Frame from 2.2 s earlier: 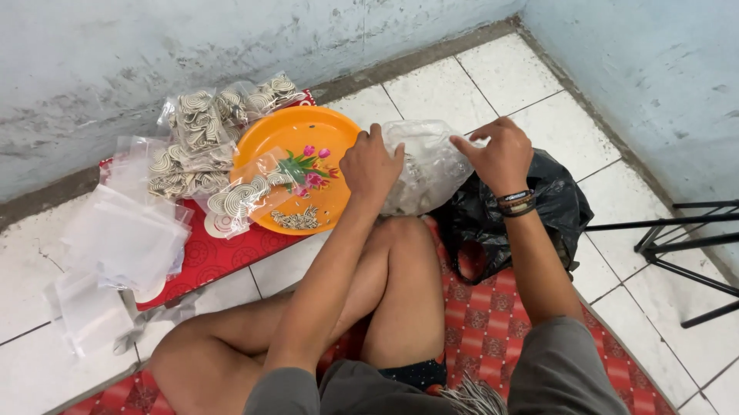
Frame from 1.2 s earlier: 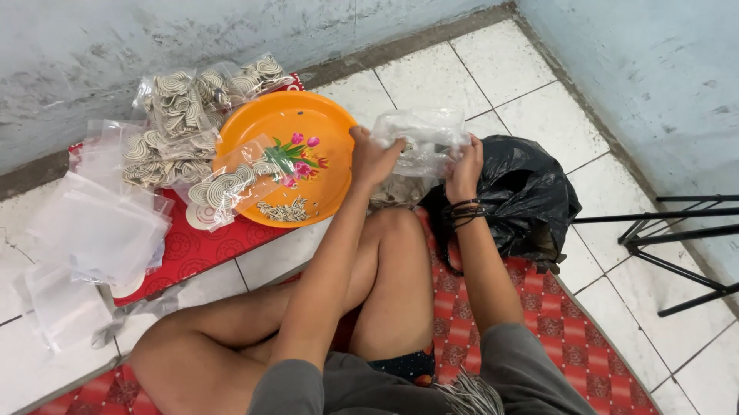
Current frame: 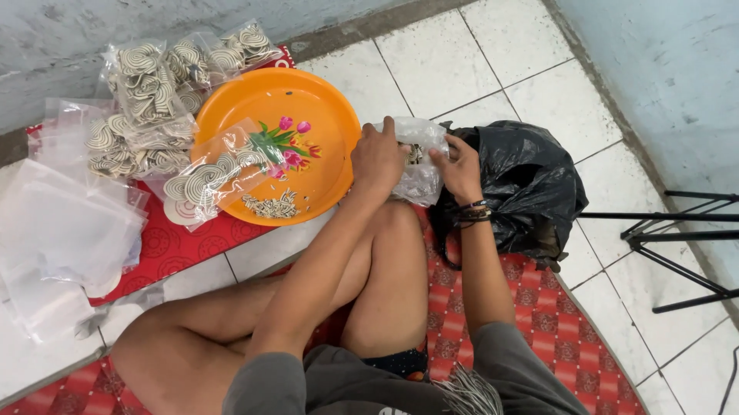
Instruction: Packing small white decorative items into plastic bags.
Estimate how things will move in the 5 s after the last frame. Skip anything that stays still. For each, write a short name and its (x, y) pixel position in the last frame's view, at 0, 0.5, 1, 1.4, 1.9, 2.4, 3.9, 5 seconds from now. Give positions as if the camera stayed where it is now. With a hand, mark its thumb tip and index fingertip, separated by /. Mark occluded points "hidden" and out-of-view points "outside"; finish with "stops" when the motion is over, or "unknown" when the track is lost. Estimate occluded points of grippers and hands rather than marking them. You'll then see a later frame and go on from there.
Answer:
large clear bag of spiral pieces: (418, 164) (428, 147) (437, 111) (418, 127) (428, 177) (389, 154) (333, 121) (403, 116)
left hand: (398, 144)/(385, 119) (420, 122)/(402, 98) (478, 126)/(469, 127) (525, 118)/(505, 127) (416, 50)/(397, 82) (262, 63)/(268, 89) (216, 96)/(226, 109) (281, 50)/(292, 70)
right hand: (432, 148)/(443, 135) (461, 126)/(458, 122) (527, 115)/(532, 75) (477, 213)/(468, 204) (465, 202)/(449, 195) (466, 167)/(441, 158) (444, 66)/(421, 68) (512, 103)/(481, 106)

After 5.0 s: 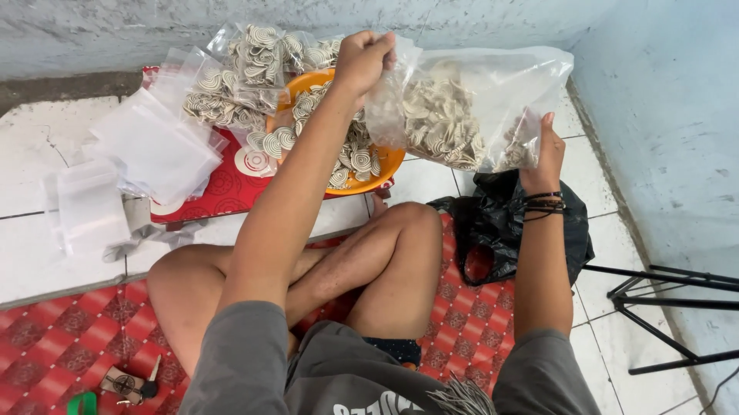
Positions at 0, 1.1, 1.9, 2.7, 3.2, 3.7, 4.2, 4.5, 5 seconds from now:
large clear bag of spiral pieces: (468, 106) (435, 121) (468, 147) stops
small partly filled clear pouch: (269, 146) (269, 146) (270, 137) (266, 154) (245, 170) (235, 166) (248, 150) (262, 119) (265, 144)
white spiral piece: hidden hidden hidden hidden hidden hidden (310, 106) (318, 92) (306, 117)
left hand: (390, 37)/(394, 54) (502, 121)/(499, 121) (277, 126)/(269, 120) (258, 160)/(233, 147) (232, 192)/(202, 181) (210, 190)/(183, 177) (237, 177)/(164, 162) (292, 143)/(231, 86) (292, 146)/(260, 99)
right hand: (551, 115)/(522, 119) (458, 150)/(508, 128) (495, 159)/(513, 169) (323, 170)/(324, 153) (296, 150)/(296, 142) (292, 141)/(293, 122) (299, 112)/(301, 90) (309, 94)/(315, 82) (322, 102)/(312, 112)

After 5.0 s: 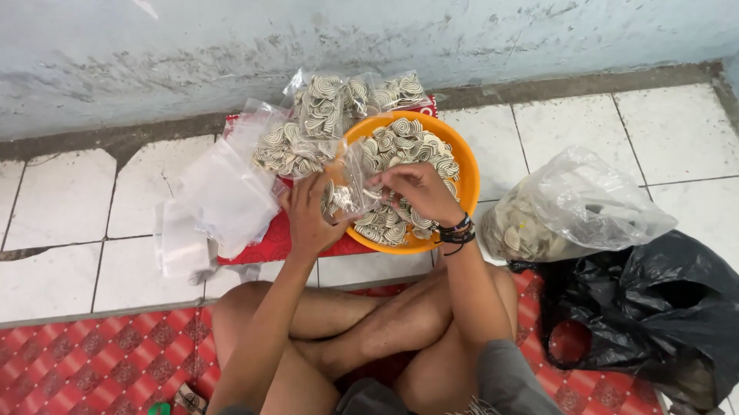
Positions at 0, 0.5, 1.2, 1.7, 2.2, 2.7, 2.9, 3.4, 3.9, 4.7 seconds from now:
white spiral piece: hidden hidden hidden hidden hidden hidden hidden (394, 180) (385, 178) (371, 182)
left hand: (360, 212)/(330, 169) (370, 228)/(332, 176) (368, 224)/(329, 176) (364, 217)/(327, 176) (362, 216)/(326, 176) (360, 214)/(325, 175) (360, 215)/(326, 177) (359, 214)/(326, 175) (358, 213)/(328, 173) (350, 208)/(333, 174)
right hand: (389, 175)/(379, 184) (379, 207)/(371, 191) (384, 215)/(374, 202) (380, 189)/(373, 179) (374, 179)/(365, 171) (382, 176)/(375, 154) (388, 185)/(384, 165) (396, 176)/(384, 163) (395, 165)/(391, 157) (384, 186)/(369, 175)

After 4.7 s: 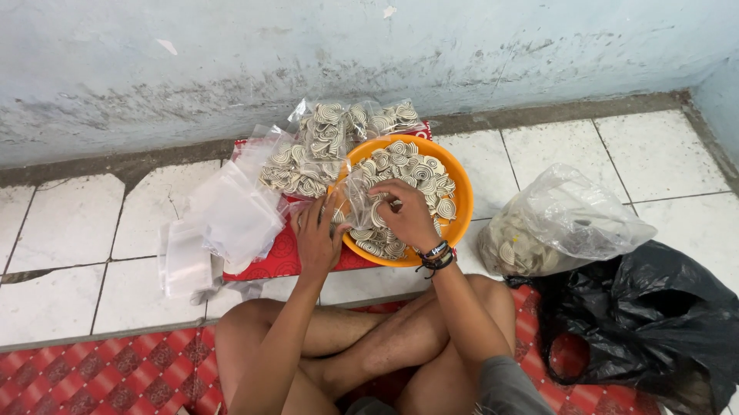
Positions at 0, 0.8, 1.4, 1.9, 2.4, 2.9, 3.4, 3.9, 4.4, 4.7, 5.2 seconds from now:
left hand: (352, 224)/(336, 193) (349, 223)/(339, 195) (350, 224)/(339, 196) (351, 229)/(339, 196) (359, 237)/(346, 201) stops
right hand: (383, 201)/(369, 192) (388, 202)/(375, 189) (384, 186)/(378, 179) (345, 227)/(344, 211) (345, 231)/(351, 223) (390, 186)/(386, 171) (394, 201)/(389, 184) (400, 197)/(397, 184) (399, 194)/(396, 183) (396, 191)/(394, 181) (397, 188)/(399, 173)

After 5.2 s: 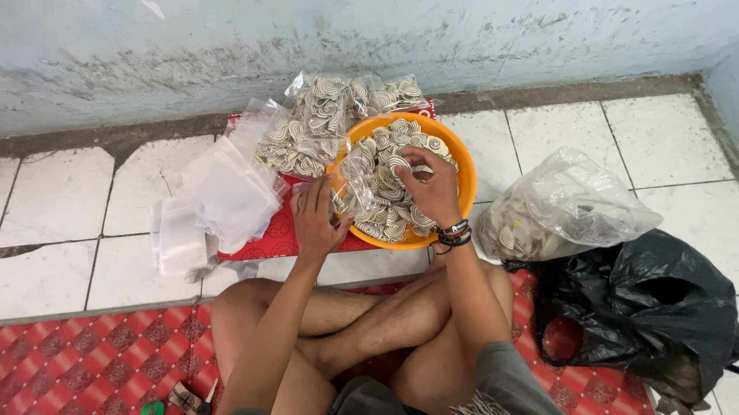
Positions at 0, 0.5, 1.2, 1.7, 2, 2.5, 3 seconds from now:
small stack of white spiral pieces: (400, 166) (394, 175) (388, 178) (382, 179) (378, 175) (368, 183) hidden
right hand: (399, 168)/(401, 152) (394, 175)/(392, 158) (388, 178)/(383, 158) (382, 178)/(384, 162) (378, 174)/(387, 165) (376, 176)/(369, 171) (356, 193)/(353, 192)

